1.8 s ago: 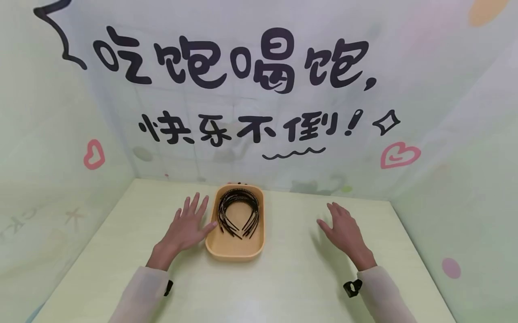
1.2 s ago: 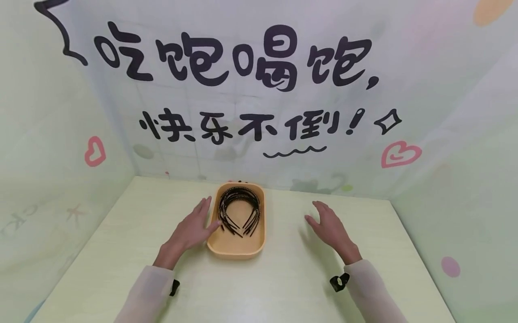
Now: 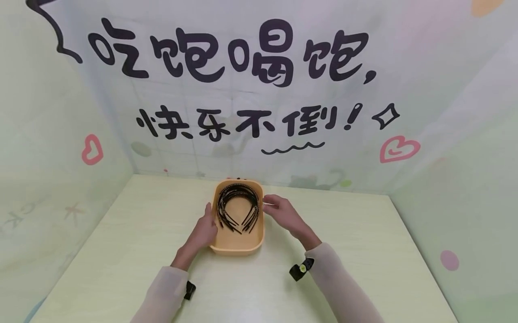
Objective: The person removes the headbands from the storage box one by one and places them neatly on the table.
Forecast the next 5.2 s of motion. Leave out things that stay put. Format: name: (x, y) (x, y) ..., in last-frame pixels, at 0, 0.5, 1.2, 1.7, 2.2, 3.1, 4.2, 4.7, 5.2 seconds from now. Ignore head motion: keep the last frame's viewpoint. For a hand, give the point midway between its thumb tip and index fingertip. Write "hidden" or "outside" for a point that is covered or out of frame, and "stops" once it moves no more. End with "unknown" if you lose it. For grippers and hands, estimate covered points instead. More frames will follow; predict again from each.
black toothed headband: (239, 207) (239, 207) (237, 206) (236, 203) (238, 201) (259, 192) (284, 199) (285, 206) (285, 209)
right hand: (255, 201) (243, 201) (242, 196) (243, 197) (246, 197) (270, 195) (293, 202) (295, 205) (294, 208)

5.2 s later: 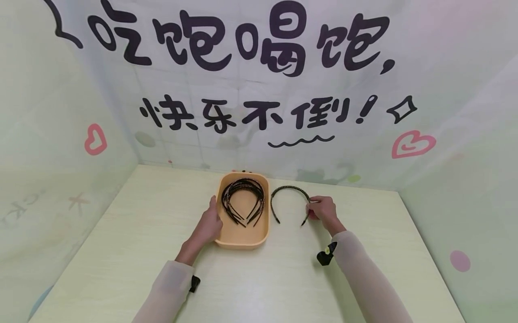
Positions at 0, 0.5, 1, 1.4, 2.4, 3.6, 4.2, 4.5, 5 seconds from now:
thin black headband: hidden hidden hidden hidden (242, 201) (242, 199) (252, 194) (258, 192) (265, 191)
right hand: (300, 203) (301, 202) (299, 197) (276, 192) (246, 189) (248, 189) (261, 188) (267, 188) (275, 188)

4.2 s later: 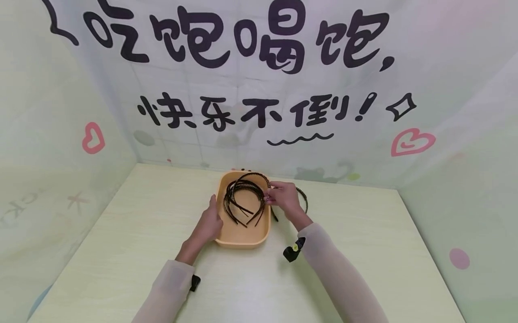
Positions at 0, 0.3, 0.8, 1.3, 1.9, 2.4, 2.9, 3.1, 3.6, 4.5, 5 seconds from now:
thin black headband: (252, 192) (257, 190) (264, 189) (275, 189) (294, 192) (311, 195) (323, 198) (324, 200) (325, 203) stops
right hand: (261, 187) (266, 186) (274, 186) (284, 187) (303, 189) (319, 192) (330, 196) (332, 198) (332, 200) stops

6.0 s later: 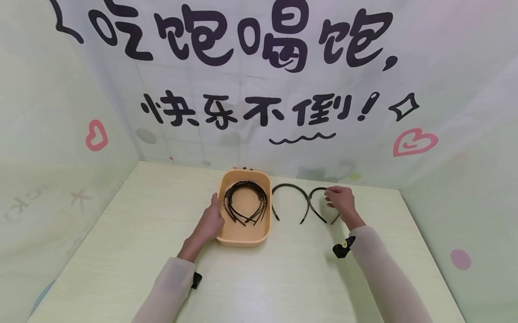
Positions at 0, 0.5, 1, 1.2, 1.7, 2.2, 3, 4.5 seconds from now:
right hand: (319, 190) (288, 186) (262, 182) (252, 183) (241, 186) (241, 188) (244, 190) (252, 193)

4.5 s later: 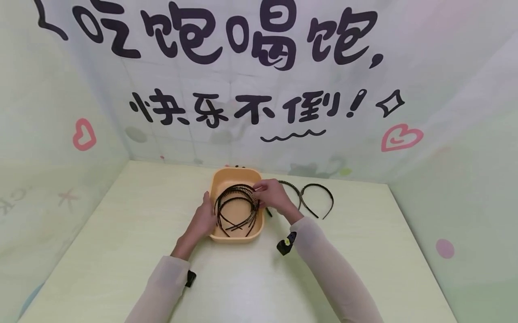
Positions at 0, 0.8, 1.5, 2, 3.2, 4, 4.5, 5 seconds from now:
black headband: (238, 203) (270, 194) (300, 194) (318, 194) (350, 196) (353, 200) stops
right hand: (245, 191) (276, 183) (307, 186) (324, 186) (354, 194) (357, 198) stops

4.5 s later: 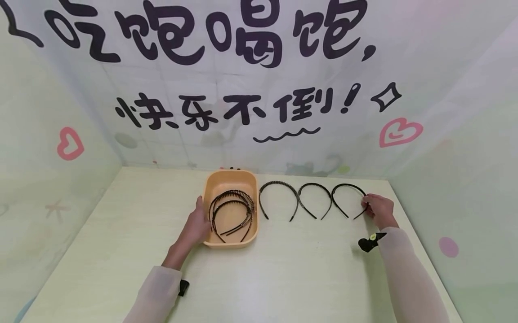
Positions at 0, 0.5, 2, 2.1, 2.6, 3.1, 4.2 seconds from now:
right hand: (355, 197) (359, 196) (271, 196) (262, 198) (232, 206) (228, 204) (232, 198)

